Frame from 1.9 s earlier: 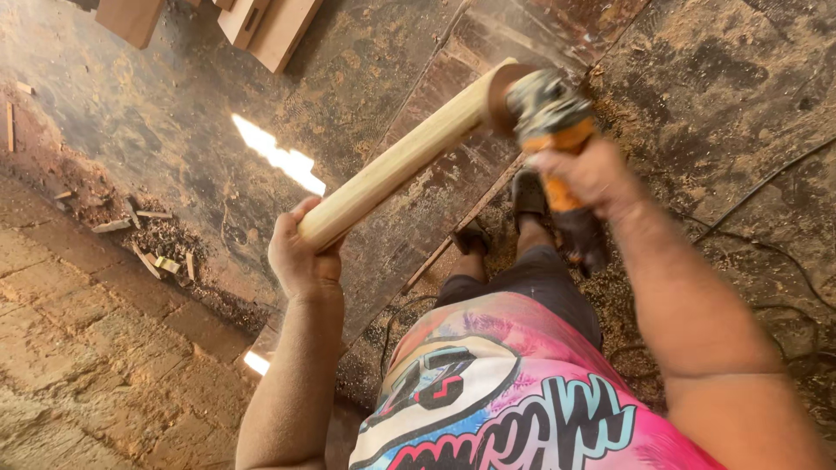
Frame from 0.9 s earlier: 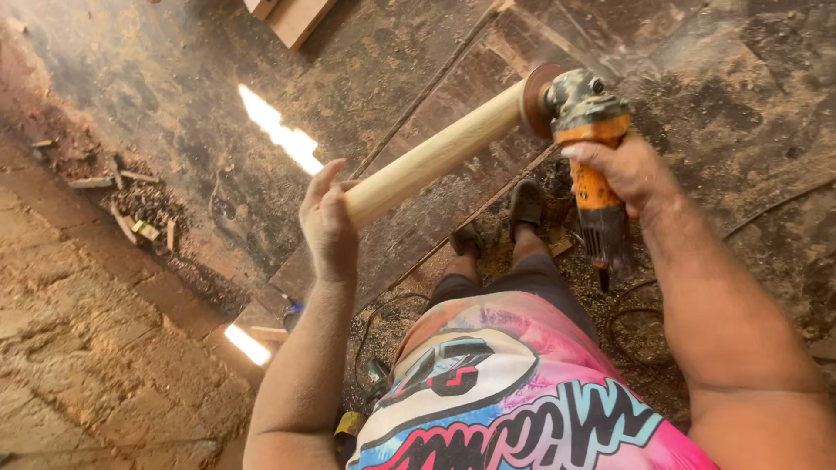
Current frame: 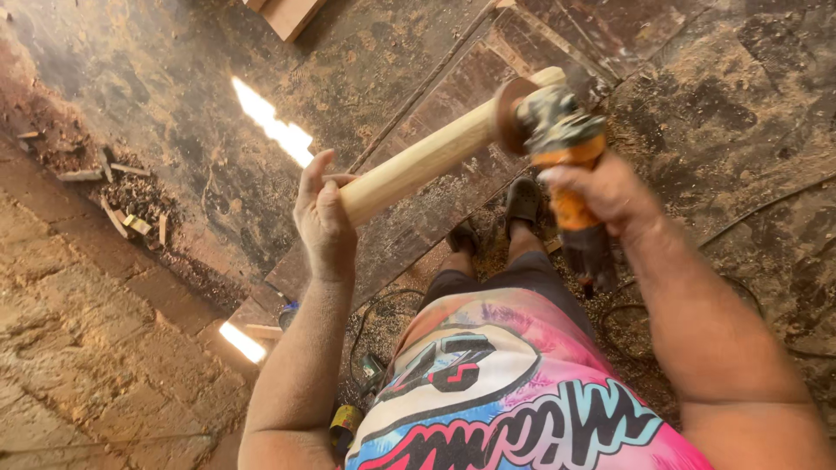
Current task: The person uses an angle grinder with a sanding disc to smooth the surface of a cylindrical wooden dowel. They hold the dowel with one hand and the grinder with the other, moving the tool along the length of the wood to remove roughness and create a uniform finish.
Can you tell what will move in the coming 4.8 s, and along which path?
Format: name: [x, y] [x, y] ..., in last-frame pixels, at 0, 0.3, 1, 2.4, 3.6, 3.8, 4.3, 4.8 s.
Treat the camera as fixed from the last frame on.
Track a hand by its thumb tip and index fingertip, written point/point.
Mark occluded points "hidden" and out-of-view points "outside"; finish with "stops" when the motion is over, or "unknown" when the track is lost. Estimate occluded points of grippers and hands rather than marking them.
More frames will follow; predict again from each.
pale cylindrical wooden dowel: [449, 145] [450, 143] [446, 159] [461, 160] [461, 165] [452, 167] [462, 159] [455, 156]
orange and black angle grinder: [570, 170] [498, 208] [506, 224] [562, 196] [610, 164] [556, 187] [614, 153] [497, 218]
left hand: [330, 183]/[332, 152] [335, 188]/[333, 153] [344, 205]/[341, 172] [362, 216]/[358, 185] [361, 222]/[357, 185] [361, 233]/[353, 192] [354, 230]/[346, 195] [345, 227]/[336, 191]
right hand: [543, 177]/[545, 153] [477, 244]/[480, 195] [485, 258]/[484, 207] [530, 215]/[535, 183] [584, 157]/[593, 146] [528, 202]/[528, 175] [587, 145]/[593, 130] [477, 253]/[487, 203]

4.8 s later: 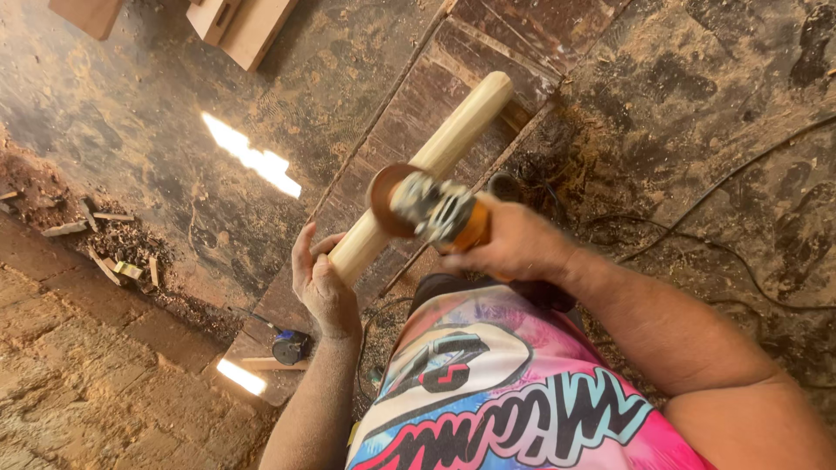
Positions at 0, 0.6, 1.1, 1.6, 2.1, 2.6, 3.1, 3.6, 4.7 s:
pale cylindrical wooden dowel: [421, 175] [418, 180] [421, 179] [414, 186] [414, 189] [422, 185] [420, 189] [422, 199] [416, 180]
orange and black angle grinder: [468, 230] [479, 228] [557, 153] [533, 173] [485, 238] [577, 156] [563, 180] [499, 238] [580, 148]
left hand: [322, 259]/[310, 225] [325, 261]/[313, 226] [325, 262]/[311, 226] [319, 266]/[310, 230] [326, 265]/[316, 233] [330, 262]/[320, 228] [340, 259]/[333, 230] [344, 279]/[341, 253] [336, 266]/[313, 228]
right hand: [452, 267]/[457, 216] [458, 263]/[464, 214] [532, 155]/[538, 135] [506, 185]/[510, 157] [465, 275]/[465, 218] [550, 147]/[558, 133] [534, 182]/[539, 159] [482, 267]/[481, 226] [564, 141]/[564, 130]

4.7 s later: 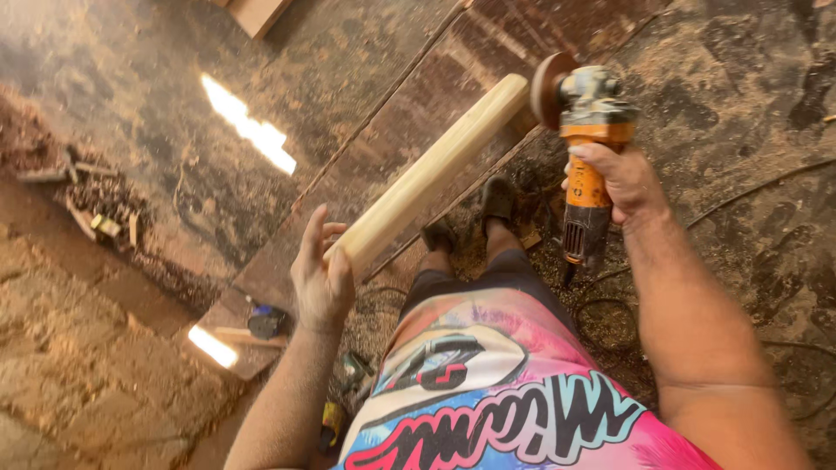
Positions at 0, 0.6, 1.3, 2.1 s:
pale cylindrical wooden dowel: [428, 171] [408, 175] [432, 162] [446, 174]
orange and black angle grinder: [590, 159] [574, 209] [487, 227] [505, 235]
left hand: [339, 249]/[319, 207] [316, 225]/[309, 198] [321, 205]/[326, 175] [340, 224]/[348, 198]
right hand: [577, 150]/[577, 140] [571, 211]/[561, 189] [469, 251]/[466, 207] [483, 260]/[486, 211]

